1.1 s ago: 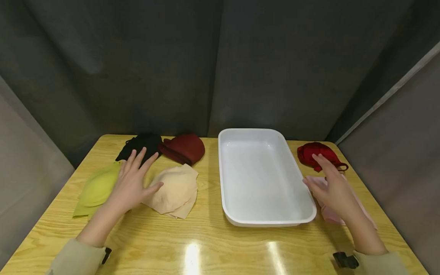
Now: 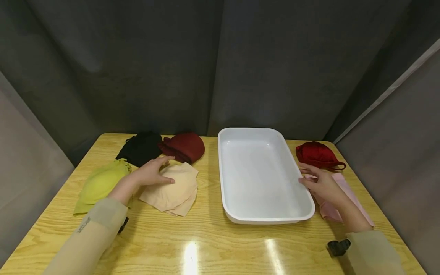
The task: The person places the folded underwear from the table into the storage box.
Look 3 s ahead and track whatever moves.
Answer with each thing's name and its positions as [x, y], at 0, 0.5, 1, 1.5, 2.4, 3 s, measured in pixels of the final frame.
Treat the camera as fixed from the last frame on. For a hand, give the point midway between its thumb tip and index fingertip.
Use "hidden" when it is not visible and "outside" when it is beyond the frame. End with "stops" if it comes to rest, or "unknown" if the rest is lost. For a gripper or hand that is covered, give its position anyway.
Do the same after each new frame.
beige folded bra: [175, 187] [175, 187] [174, 187] [173, 186] [174, 183] [175, 174]

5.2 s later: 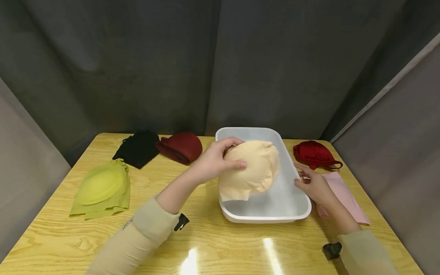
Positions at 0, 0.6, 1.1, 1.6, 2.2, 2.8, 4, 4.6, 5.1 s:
beige folded bra: [250, 169] [255, 184] [257, 192] [258, 194] stops
left hand: [253, 156] [258, 169] [262, 177] [263, 179] [261, 180] [261, 182] [260, 176] [256, 172] [250, 168]

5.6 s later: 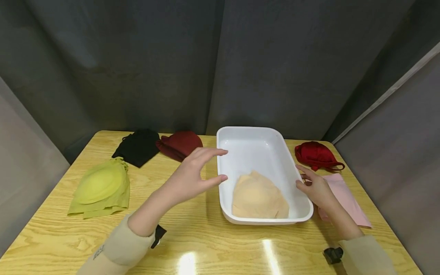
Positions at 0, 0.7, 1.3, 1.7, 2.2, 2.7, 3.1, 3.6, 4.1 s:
left hand: [233, 165] [196, 162] [172, 165] [151, 165] [129, 162] [118, 164] [117, 167] stops

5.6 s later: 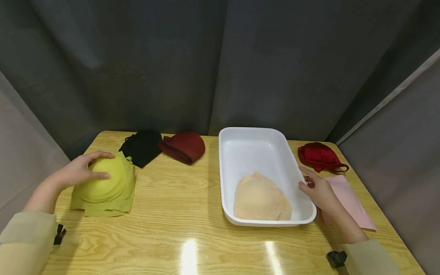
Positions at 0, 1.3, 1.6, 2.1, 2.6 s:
yellow-green folded bra: [107, 184] [117, 175] [122, 170] [134, 159] [151, 146]
left hand: [123, 166] [128, 161] [130, 155] [139, 146] [154, 134]

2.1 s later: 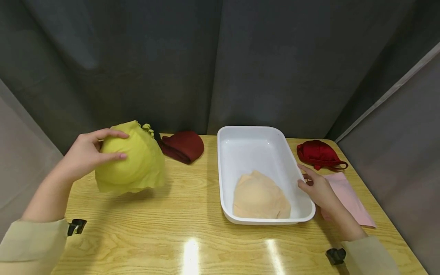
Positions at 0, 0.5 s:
yellow-green folded bra: [131, 159] [147, 146]
left hand: [136, 146] [151, 134]

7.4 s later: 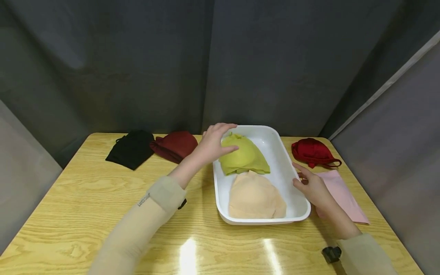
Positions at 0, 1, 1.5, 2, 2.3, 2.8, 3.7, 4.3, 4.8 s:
maroon folded bra: [175, 147] [175, 147] [175, 147] [175, 147] [175, 147] [175, 147] [175, 147] [182, 149] [185, 150]
left hand: [243, 137] [218, 136] [194, 135] [181, 133] [177, 133] [174, 130] [178, 135] [182, 139] [185, 142]

